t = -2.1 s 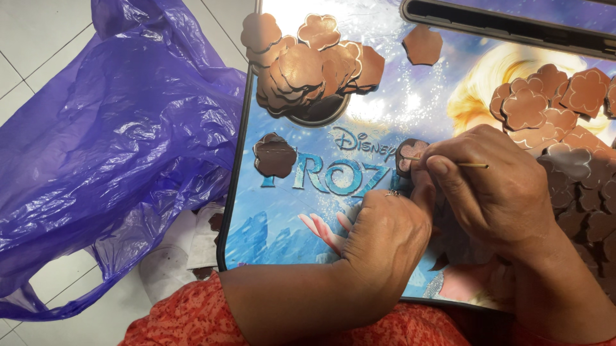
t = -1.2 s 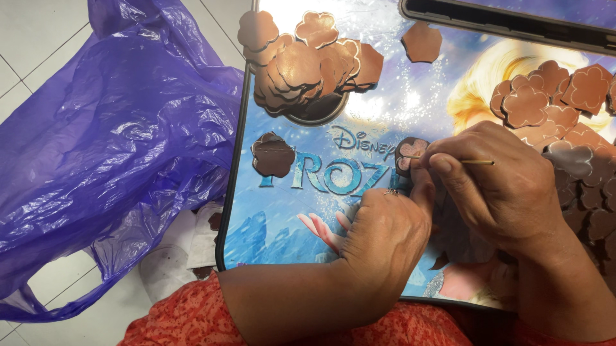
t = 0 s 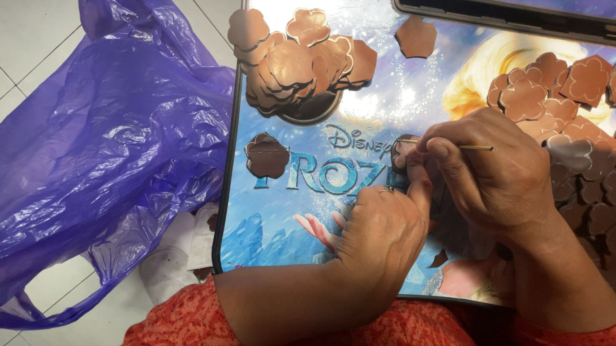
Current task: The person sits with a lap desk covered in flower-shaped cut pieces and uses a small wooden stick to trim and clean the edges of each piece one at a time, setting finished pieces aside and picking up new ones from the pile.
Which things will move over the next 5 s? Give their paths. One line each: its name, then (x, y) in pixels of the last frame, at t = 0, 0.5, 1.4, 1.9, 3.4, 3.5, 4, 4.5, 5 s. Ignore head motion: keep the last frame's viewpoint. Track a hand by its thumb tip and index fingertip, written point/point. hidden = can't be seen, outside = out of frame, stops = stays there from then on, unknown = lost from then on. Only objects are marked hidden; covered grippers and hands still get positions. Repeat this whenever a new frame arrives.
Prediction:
thin wooden stick: (447, 145) (450, 145) (471, 134) (467, 139) (461, 160) (462, 160) (475, 155) (468, 160) (460, 168)
pale pinkish flower-shaped template: (406, 151) (407, 152) (409, 153) (410, 153) (413, 155) (413, 155) (420, 157) stops
brown leather-like cut piece: (404, 153) (404, 154) (410, 156) (411, 156) (412, 157) (412, 157) (418, 155) (424, 161) (423, 161)
left hand: (403, 217)/(405, 164) (419, 221)/(407, 166) (431, 223)/(411, 156) (430, 223)/(409, 162) (385, 205)/(413, 147) (386, 206)/(413, 148) (409, 168)/(415, 152) (419, 166)/(412, 153) (417, 166)/(413, 151)
right hand: (432, 140)/(433, 141) (432, 137)/(431, 141) (453, 126)/(453, 133) (449, 132)/(456, 140) (441, 157)/(445, 161) (443, 158)/(448, 161) (456, 150)/(459, 161) (447, 157)/(448, 164) (440, 166)/(441, 169)

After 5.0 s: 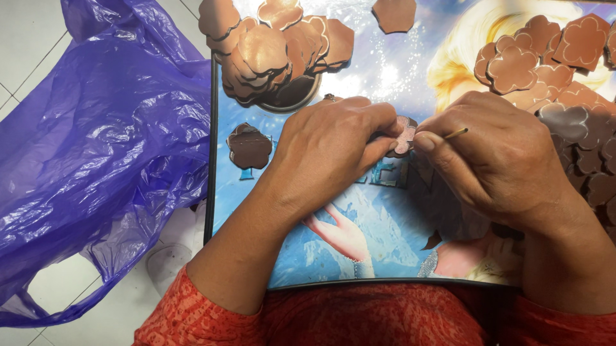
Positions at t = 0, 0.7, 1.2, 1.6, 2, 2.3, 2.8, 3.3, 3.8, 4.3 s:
thin wooden stick: (440, 139) (433, 141) (430, 144) (424, 148) (433, 144) (439, 144) (497, 78) (449, 111) (462, 68) (578, 96)
pale pinkish flower-shaped template: (402, 136) (398, 135) (395, 133) (395, 132) (400, 134) (403, 136) (383, 129) (393, 114) (369, 76) (387, 80)
brown leather-like cut piece: (404, 136) (400, 136) (396, 136) (396, 137) (402, 136) (405, 137) (385, 130) (404, 119) (417, 103) (528, 125)
left hand: (397, 141)/(394, 127) (396, 139)/(391, 127) (392, 137)/(388, 128) (389, 139)/(387, 126) (396, 140)/(392, 129) (402, 140)/(394, 130) (386, 126)/(381, 109) (379, 101)/(373, 93) (359, 61)/(352, 61) (377, 69)/(380, 48)
right hand: (419, 139)/(422, 142) (409, 140)/(412, 143) (406, 140)/(410, 141) (404, 145)/(405, 143) (412, 142)/(414, 142) (423, 148)/(423, 144) (484, 87)/(464, 108) (424, 125)/(422, 111) (445, 85)/(438, 108) (599, 119)/(584, 106)

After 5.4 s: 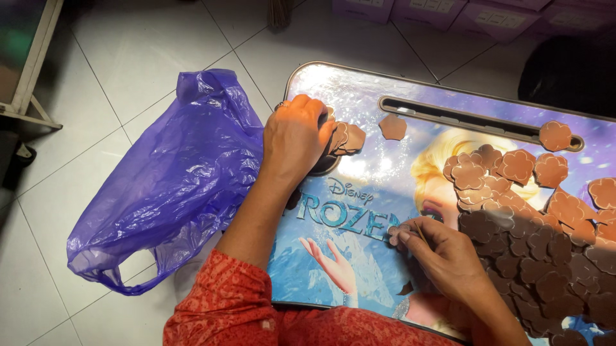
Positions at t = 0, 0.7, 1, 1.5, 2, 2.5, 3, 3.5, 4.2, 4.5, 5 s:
thin wooden stick: (424, 237) (427, 250) (431, 255) (460, 215) (407, 188) (406, 188) (405, 187) (405, 188) (404, 189) (431, 188) (413, 197)
pale pinkish flower-shaped template: (398, 235) (406, 250) (407, 262) (418, 215) (376, 201) (377, 201) (375, 201) (376, 201) stops
brown leather-like cut piece: hidden hidden (392, 195) (381, 203) (374, 203) (374, 202) (373, 202) (374, 202) (374, 202) (379, 201) (380, 202)
left hand: (333, 122)/(323, 113) (336, 103)/(334, 106) (386, 189)/(386, 179) (370, 213)/(365, 193) (365, 209)/(359, 200) (362, 208)/(359, 198) (362, 208)/(358, 199) (364, 207)/(359, 200) (368, 207)/(360, 201) (369, 208)/(364, 197) (370, 207)/(366, 195)
right hand: (404, 234)/(396, 237) (409, 247)/(401, 249) (417, 262)/(402, 264) (433, 215)/(427, 211) (387, 197)/(387, 186) (388, 198)/(386, 189) (385, 196)/(384, 187) (383, 197)/(385, 187) (386, 197)/(389, 187) (410, 197)/(411, 187) (395, 205)/(396, 193)

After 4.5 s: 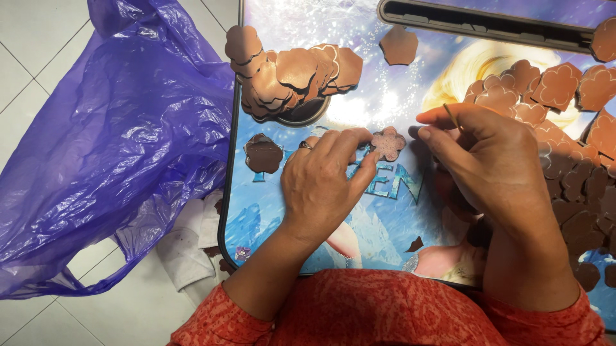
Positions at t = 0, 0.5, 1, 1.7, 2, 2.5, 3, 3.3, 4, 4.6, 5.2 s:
thin wooden stick: (453, 120) (429, 135) (430, 133) (434, 129) (432, 131) (431, 133) (466, 149) (415, 154) (406, 155) (404, 164) (409, 148)
left hand: (374, 156)/(367, 141) (375, 154)/(370, 138) (378, 153)/(370, 139) (378, 155)/(369, 139) (381, 155)/(372, 139) (378, 153)/(372, 138) (378, 177)/(388, 147) (373, 187)/(384, 153) (374, 186)/(380, 166) (373, 188)/(379, 168) (376, 187)/(376, 152)
right hand: (424, 134)/(425, 121) (406, 146)/(407, 131) (407, 147)/(408, 132) (410, 145)/(413, 129) (411, 146)/(411, 129) (412, 147)/(410, 131) (501, 109)/(461, 118) (413, 149)/(411, 151) (394, 148)/(395, 151) (391, 157)/(397, 160) (404, 140)/(405, 147)

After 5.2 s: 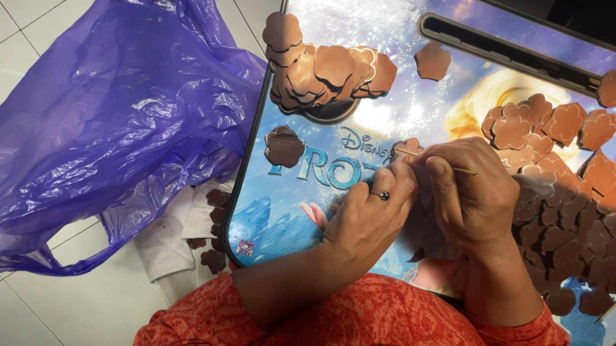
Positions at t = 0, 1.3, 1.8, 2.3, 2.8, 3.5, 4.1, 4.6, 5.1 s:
thin wooden stick: (436, 162) (442, 154) (448, 153) (459, 151) (461, 158) (466, 162) (465, 163) (459, 168) (460, 168)
left hand: (392, 197)/(397, 162) (387, 192)/(401, 155) (389, 188)/(407, 152) (412, 189)/(416, 145) (413, 192)/(419, 147) (415, 196)/(421, 148) (412, 192)/(421, 150) (410, 190)/(421, 147) (413, 168)/(422, 150)
right hand: (433, 154)/(431, 161) (435, 145)/(434, 154) (444, 145)/(442, 150) (453, 142)/(451, 148) (456, 147)/(454, 159) (460, 152)/(460, 160) (460, 154)/(461, 161) (450, 161)/(455, 167) (450, 161)/(455, 168)

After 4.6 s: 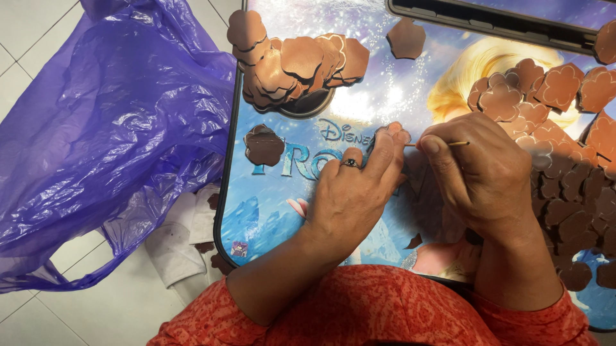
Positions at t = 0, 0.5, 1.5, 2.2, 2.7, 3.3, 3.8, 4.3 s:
thin wooden stick: (437, 144) (438, 145) (416, 158) (426, 158) (428, 157) (483, 133) (467, 115) hidden
pale pinkish flower-shaped template: (395, 136) (396, 137) (396, 139) (398, 140) (399, 140) (396, 140) (377, 126) (382, 137)
brown leather-like cut piece: (392, 138) (395, 139) (395, 141) (397, 142) (397, 142) (395, 143) (398, 140) (463, 145)
left hand: (396, 173)/(399, 128) (393, 150)/(399, 130) (380, 151)/(396, 132) (385, 152)/(398, 134) (399, 148)/(399, 132) (392, 153)/(389, 118) (374, 136)/(364, 126) (379, 141)/(375, 129)
right hand: (426, 138)/(433, 145) (426, 138)/(433, 145) (404, 156)/(407, 153) (416, 157)/(421, 156) (416, 157)/(421, 158) (486, 114)/(467, 131) (451, 117)/(442, 105) (462, 152)/(470, 135)

